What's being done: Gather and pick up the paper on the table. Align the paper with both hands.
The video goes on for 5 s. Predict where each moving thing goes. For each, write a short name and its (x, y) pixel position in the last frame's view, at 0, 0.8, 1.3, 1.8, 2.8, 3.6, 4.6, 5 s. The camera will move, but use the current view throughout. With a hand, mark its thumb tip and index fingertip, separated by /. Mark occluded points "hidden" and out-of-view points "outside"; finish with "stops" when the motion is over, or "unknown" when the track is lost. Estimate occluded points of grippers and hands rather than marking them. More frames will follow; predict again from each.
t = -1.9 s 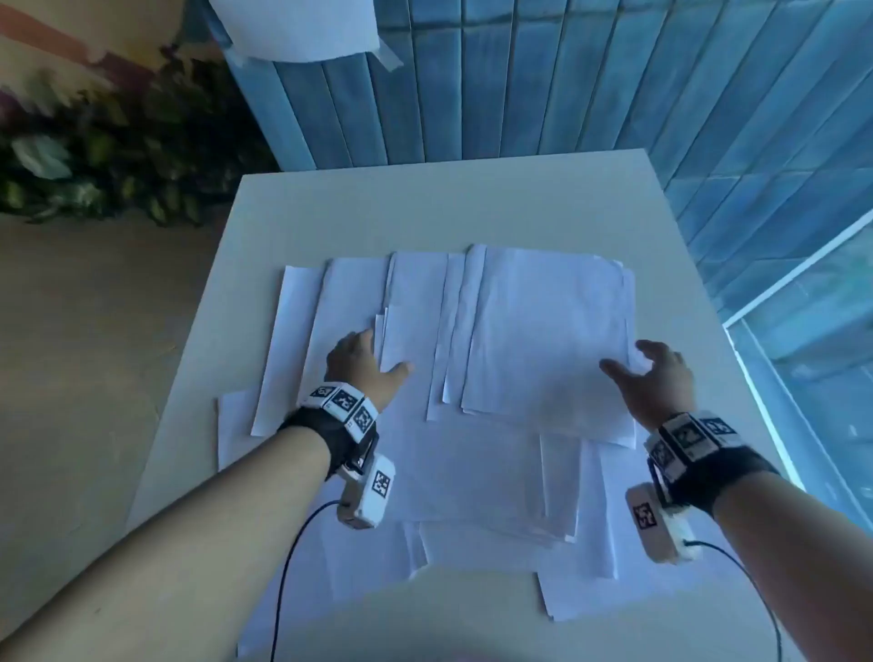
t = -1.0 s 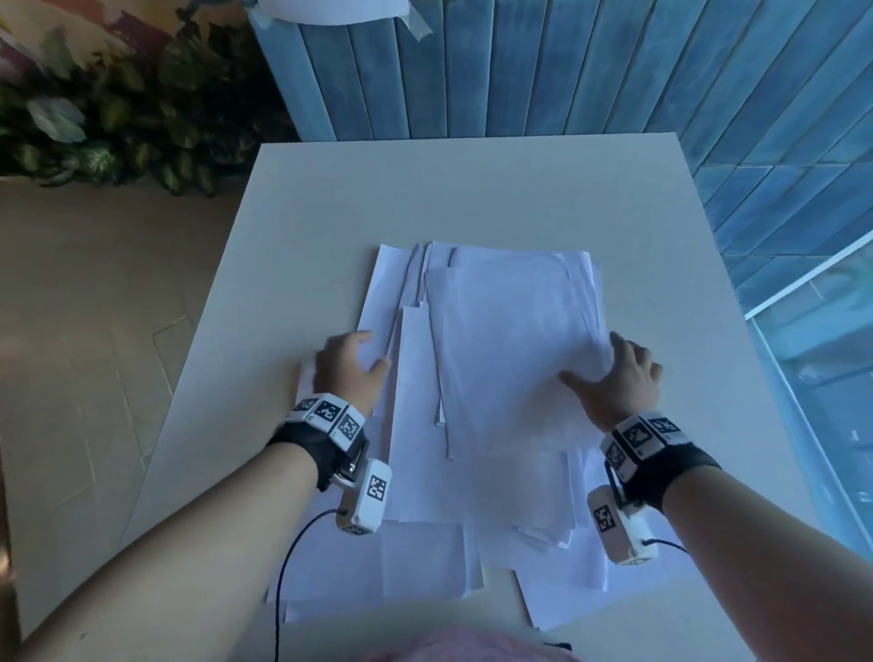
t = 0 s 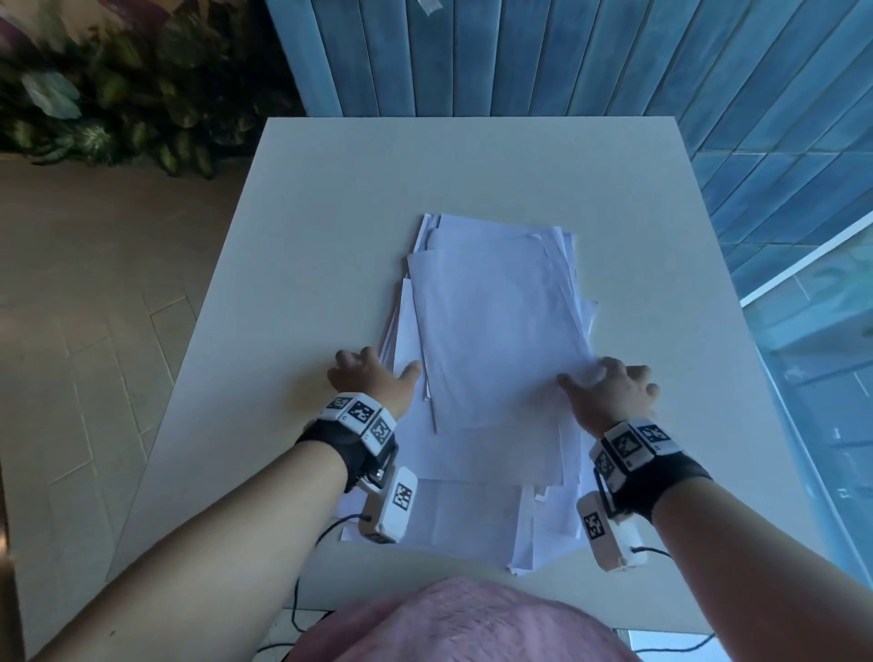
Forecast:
stack of white paper sheets: (488, 385) (498, 378) (497, 379) (485, 375) (489, 370) (481, 359) (533, 73) (505, 117)
left hand: (414, 363)/(371, 363) (458, 375)/(408, 371) (455, 383)/(401, 375) (442, 363)/(390, 368) (432, 357)/(408, 355) (448, 345)/(414, 339) (420, 212)/(405, 193) (423, 248)/(408, 222)
right hand: (563, 376)/(601, 368) (542, 382)/(586, 381) (550, 384)/(584, 380) (532, 373)/(557, 380) (540, 371)/(559, 369) (512, 347)/(522, 341) (558, 226)/(576, 187) (548, 239)/(568, 208)

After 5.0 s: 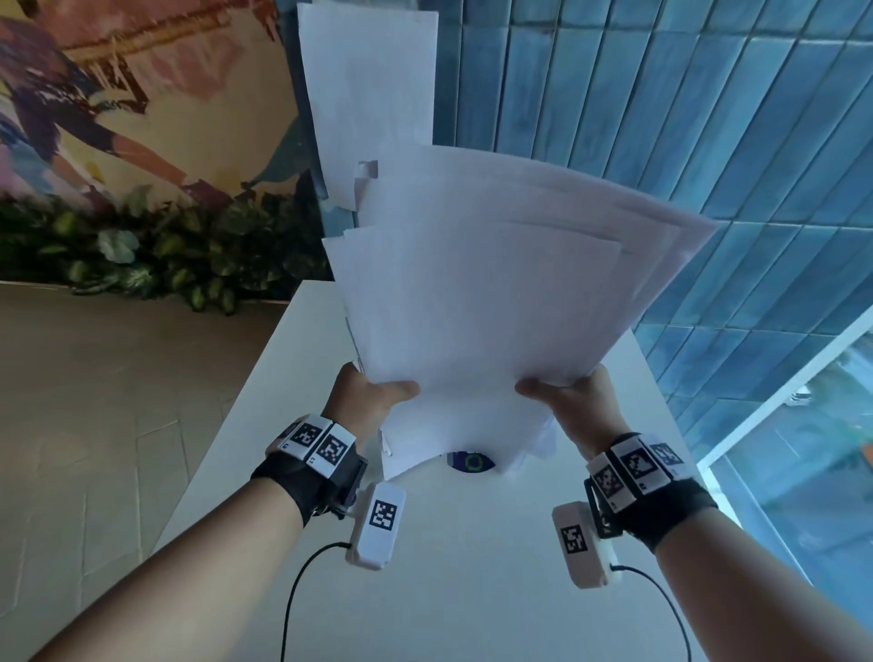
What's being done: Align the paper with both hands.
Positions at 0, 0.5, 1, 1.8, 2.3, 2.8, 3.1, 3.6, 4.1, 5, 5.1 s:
stack of white paper sheets: (484, 311) (473, 362) (468, 405) (469, 404) (476, 385) (466, 430) (461, 455) (469, 460) (466, 422) (470, 441) (470, 441)
left hand: (425, 390)/(415, 371) (427, 392)/(414, 368) (421, 398)/(384, 351) (421, 396)/(416, 379) (440, 353)/(407, 292) (415, 379)/(424, 381) (389, 412)/(392, 411) (390, 423)/(385, 405) (385, 397)/(381, 386) (404, 429)/(387, 407) (404, 430)/(386, 411)
right hand: (517, 388)/(529, 368) (509, 392)/(523, 361) (513, 400)/(550, 343) (511, 399)/(522, 403) (507, 366)/(507, 355) (496, 408)/(507, 403) (545, 439)/(552, 434) (543, 428)/(560, 417) (537, 416)/(558, 414) (529, 436)/(546, 412) (530, 440)/(546, 419)

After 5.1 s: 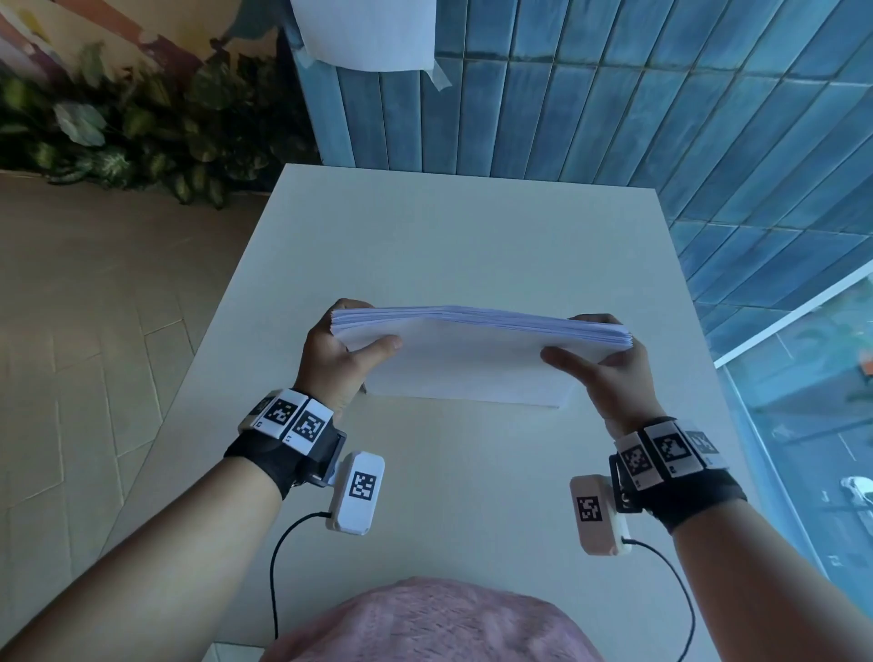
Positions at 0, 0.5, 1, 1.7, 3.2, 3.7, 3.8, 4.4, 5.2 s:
stack of white paper sheets: (475, 355) (471, 351) (469, 349) (472, 347) (491, 311) (468, 315) (466, 320) (471, 326) (468, 329)
left hand: (399, 341)/(377, 320) (400, 342)/(382, 322) (400, 351)/(384, 333) (396, 333)/(376, 303) (380, 292)/(376, 284) (388, 266)/(375, 245) (394, 286)/(369, 254) (414, 308)/(380, 256) (407, 330)/(398, 315)
right hand: (544, 355)/(565, 332) (543, 350)/(562, 337) (536, 353)/(554, 340) (547, 338)/(572, 314) (543, 261)/(540, 248) (545, 295)/(553, 276) (541, 303)/(546, 283) (527, 315)/(552, 286) (523, 329)/(547, 304)

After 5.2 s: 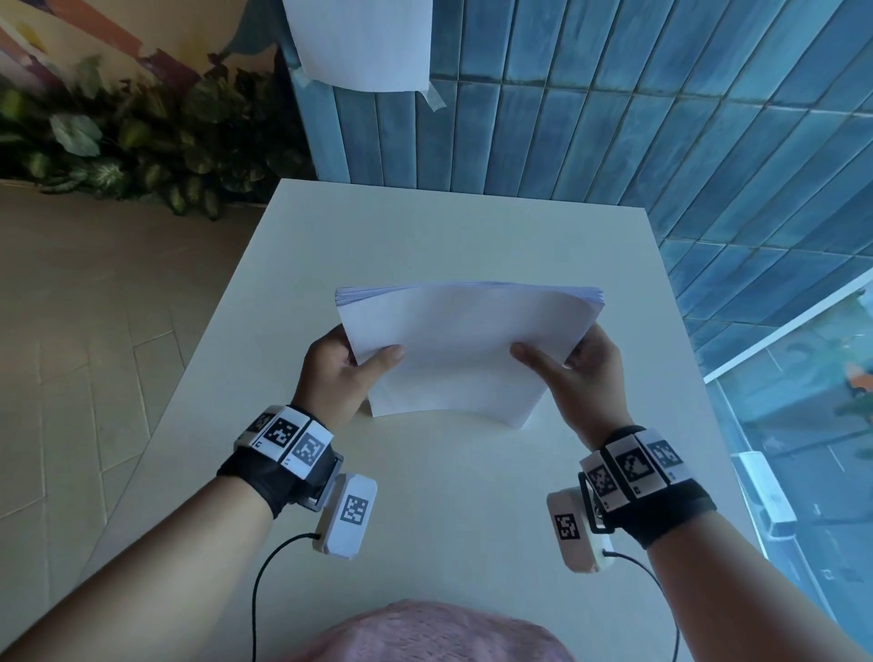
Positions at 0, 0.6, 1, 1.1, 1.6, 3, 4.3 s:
stack of white paper sheets: (461, 349) (450, 340) (449, 327) (448, 318) (484, 345) (454, 358) (508, 317)
left hand: (400, 350)/(390, 335) (397, 345)/(387, 324) (387, 338)/(388, 325) (390, 317)/(390, 300) (392, 329)/(399, 323) (377, 342)/(356, 326) (404, 379)/(399, 389)
right hand: (515, 350)/(539, 325) (523, 307)/(547, 271) (538, 294)/(552, 277) (539, 281)/(549, 257) (544, 304)/(543, 291) (530, 365)/(547, 347) (562, 284)/(558, 255)

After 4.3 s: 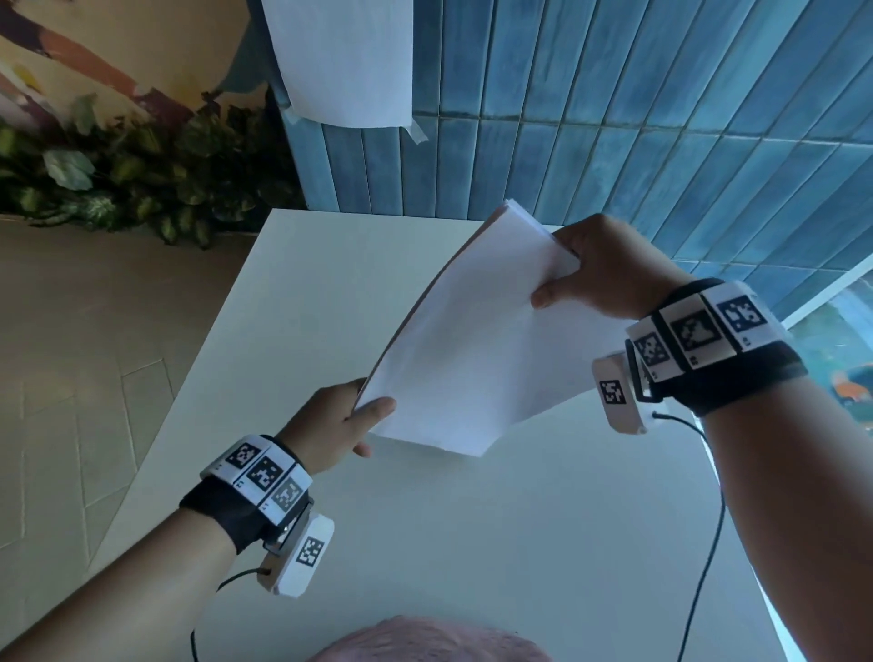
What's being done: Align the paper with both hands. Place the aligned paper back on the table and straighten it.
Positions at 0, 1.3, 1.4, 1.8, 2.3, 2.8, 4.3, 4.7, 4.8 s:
stack of white paper sheets: (488, 334) (446, 367) (445, 378) (445, 390) (447, 389) (446, 392) (448, 401) stops
left hand: (392, 397)/(388, 407) (392, 418)/(397, 412) (396, 421)/(397, 416) (397, 432)/(391, 434) (400, 436)/(364, 419) (400, 338)/(379, 330) (380, 327)/(406, 312) (382, 325)/(403, 314) (373, 321)/(396, 309)
right hand: (537, 302)/(533, 276) (501, 418)/(513, 401) (499, 421)/(511, 405) (498, 434)/(507, 424) (494, 432)/(516, 415) (496, 340)/(517, 317) (520, 328)/(488, 319) (518, 329)/(488, 320) (523, 329)/(492, 314)

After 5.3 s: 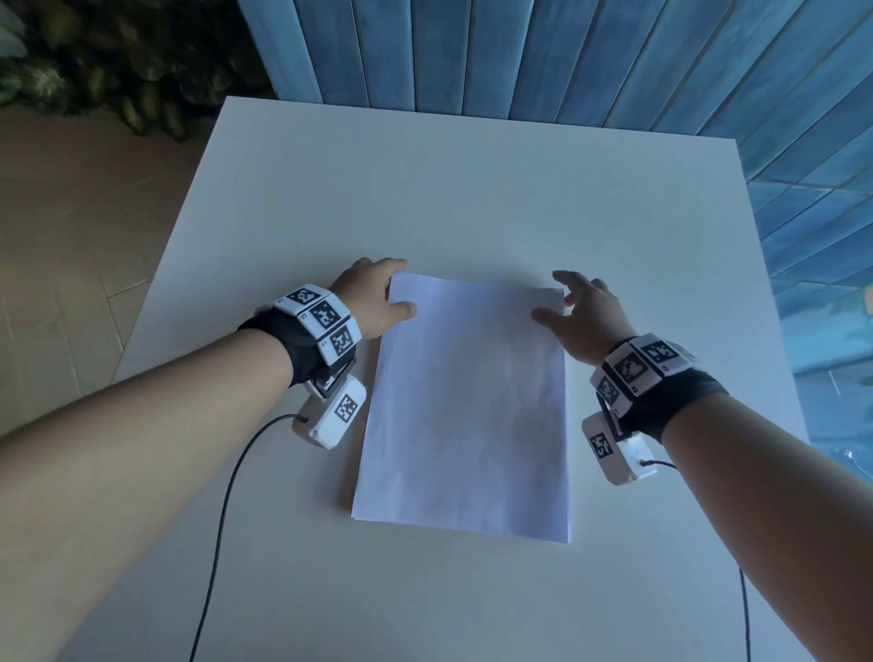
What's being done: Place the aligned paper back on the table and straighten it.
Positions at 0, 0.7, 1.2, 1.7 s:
left hand: (413, 303)/(400, 258) (409, 290)/(403, 269) (400, 294)/(382, 278) (400, 538)/(370, 457)
right hand: (537, 309)/(555, 274) (535, 306)/(546, 285) (540, 315)/(572, 283) (513, 553)/(577, 453)

